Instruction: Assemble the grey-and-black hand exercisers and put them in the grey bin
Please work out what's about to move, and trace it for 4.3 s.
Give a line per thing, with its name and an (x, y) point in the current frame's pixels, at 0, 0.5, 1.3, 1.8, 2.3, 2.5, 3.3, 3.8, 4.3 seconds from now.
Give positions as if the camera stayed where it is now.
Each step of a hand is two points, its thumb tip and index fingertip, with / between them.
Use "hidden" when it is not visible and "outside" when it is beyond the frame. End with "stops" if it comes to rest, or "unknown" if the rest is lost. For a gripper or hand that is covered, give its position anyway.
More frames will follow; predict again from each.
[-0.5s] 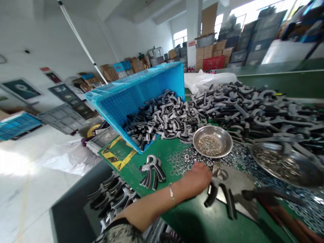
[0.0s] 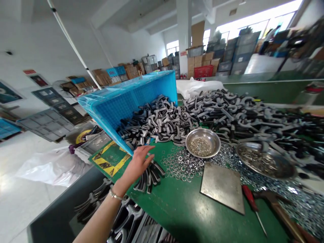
short grey-and-black handle: hidden (182, 140) (177, 154) (204, 169) (233, 186) (225, 197) (222, 196) (227, 208) (204, 216)
silver coil spring: hidden hidden hidden (293, 211) (288, 221) (254, 212) (254, 211) (245, 204) (203, 195)
left hand: (155, 156)/(157, 149) (181, 147)/(182, 145) (185, 159)/(185, 153) (250, 182)/(250, 185) (254, 195)/(251, 198) (248, 206)/(246, 205) (223, 203)/(226, 188) (232, 212)/(228, 198) (207, 208)/(211, 206)

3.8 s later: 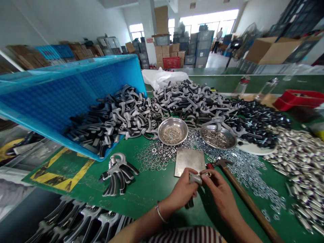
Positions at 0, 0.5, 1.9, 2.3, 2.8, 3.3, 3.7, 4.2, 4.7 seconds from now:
short grey-and-black handle: (194, 182) (178, 196) (188, 172) (199, 168) (196, 164) (193, 169) (193, 165) hidden hidden
silver coil spring: (206, 175) (174, 178) (183, 162) (195, 154) (189, 149) (186, 153) (193, 156) hidden hidden
black-knobbed adjusting screw: hidden hidden hidden (242, 141) (210, 158) (202, 168) (199, 167) (192, 171) (193, 175)
left hand: (197, 185)/(195, 174) (177, 189)/(182, 186) (192, 164)/(192, 164) (203, 154)/(201, 161) (195, 150)/(198, 155) (193, 155)/(195, 161) (196, 161)/(195, 164) unknown
right hand: (203, 176)/(203, 175) (172, 175)/(172, 177) (198, 180)/(193, 169) (249, 146)/(243, 144) (217, 158)/(218, 154) (207, 172)/(204, 167) (205, 167)/(203, 173) (194, 178)/(192, 171) unknown

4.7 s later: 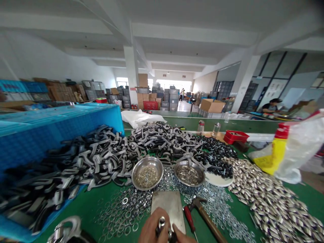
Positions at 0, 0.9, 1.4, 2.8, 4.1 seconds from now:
wooden-handled claw hammer: (209, 222) (209, 222) (209, 222) (212, 222) (193, 206)
short grey-and-black handle: hidden (164, 236) (166, 235) (163, 206) (164, 208)
black-knobbed adjusting screw: (170, 225) (173, 236) (172, 237) (167, 214) hidden

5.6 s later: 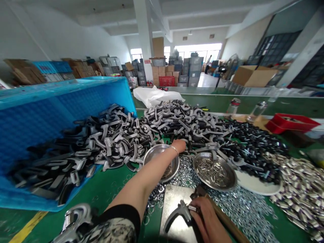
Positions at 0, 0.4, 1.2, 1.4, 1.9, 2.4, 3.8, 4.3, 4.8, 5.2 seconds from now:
wooden-handled claw hammer: (223, 216) (223, 216) (223, 216) (223, 216) (223, 216) (223, 216) (223, 216) (220, 215) (218, 215) (222, 224)
short grey-and-black handle: (177, 214) (191, 217) outside outside outside outside (178, 233) (174, 231) (175, 232) (179, 230)
long hooked grey-and-black handle: hidden (184, 140) outside outside outside outside (188, 203) (182, 199) (183, 205) (186, 216)
silver coil spring: (192, 209) (208, 205) outside outside outside outside (188, 210) (185, 208) stops
black-knobbed adjusting screw: (191, 236) (191, 236) (191, 236) (191, 236) (191, 236) (191, 236) (191, 236) (188, 236) (189, 237) outside
left hand: (187, 148)/(186, 143) (180, 145)/(188, 138) outside outside outside outside (189, 187)/(191, 185) (178, 206)/(178, 210) (182, 214)/(181, 214) (182, 232)/(184, 214)
right hand: (194, 214)/(192, 208) (207, 207)/(201, 205) outside outside outside outside (205, 200)/(204, 201) (190, 197)/(193, 201) (209, 208)/(216, 210) (214, 223)/(215, 219)

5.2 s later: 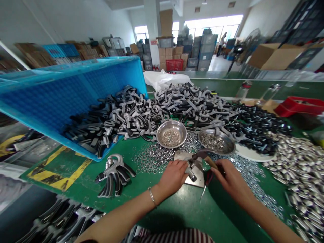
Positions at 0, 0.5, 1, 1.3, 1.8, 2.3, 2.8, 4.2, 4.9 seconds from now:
wooden-handled claw hammer: (219, 173) (215, 180) (256, 188) (253, 185) stops
red-handled screwdriver: (207, 181) (207, 181) (207, 181) (213, 175) (190, 148) (186, 150) (194, 150) (218, 183) (218, 183)
short grey-and-black handle: (187, 172) (185, 173) (187, 177) (184, 171) (181, 171) (180, 171) (180, 172) (183, 177) (182, 178)
long hooked grey-and-black handle: (192, 166) (194, 174) (199, 175) (194, 177) (192, 175) (192, 176) (191, 172) (193, 173) (194, 178)
silver coil spring: (190, 163) (189, 162) (187, 160) (188, 162) (184, 160) (183, 159) (182, 159) hidden (184, 161)
left hand: (188, 175)/(190, 166) (187, 175)/(183, 153) (185, 166)/(184, 157) (187, 174)/(185, 164) (186, 174)/(183, 164) (186, 174)/(183, 164) (187, 173)/(182, 161) (186, 164)/(184, 165) (181, 174)/(187, 166)
right hand: (213, 169)/(214, 168) (207, 178)/(206, 180) (228, 178)/(233, 184) (211, 170)/(215, 176) (193, 155)/(194, 158) (188, 160)/(189, 161) (199, 155)/(201, 162) (174, 138)/(174, 138) (189, 167)/(188, 168)

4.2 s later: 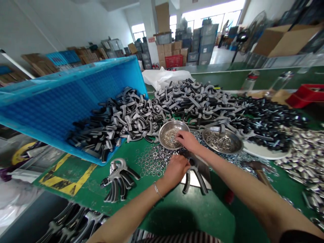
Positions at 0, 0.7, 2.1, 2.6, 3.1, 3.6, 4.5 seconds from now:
wooden-handled claw hammer: (263, 179) (263, 179) hidden (244, 200) (231, 183) (210, 181) (234, 183)
long hooked grey-and-black handle: (199, 175) (200, 180) (199, 180) (199, 180) (199, 180) (198, 181) (201, 183)
left hand: (191, 166)/(188, 166) (186, 176)/(192, 168) (177, 156)/(180, 154) (187, 176)/(193, 169) (181, 161)/(181, 163) (183, 161)/(184, 159) (196, 161)/(194, 162)
right hand: (176, 139)/(176, 139) (194, 169)/(192, 169) unknown

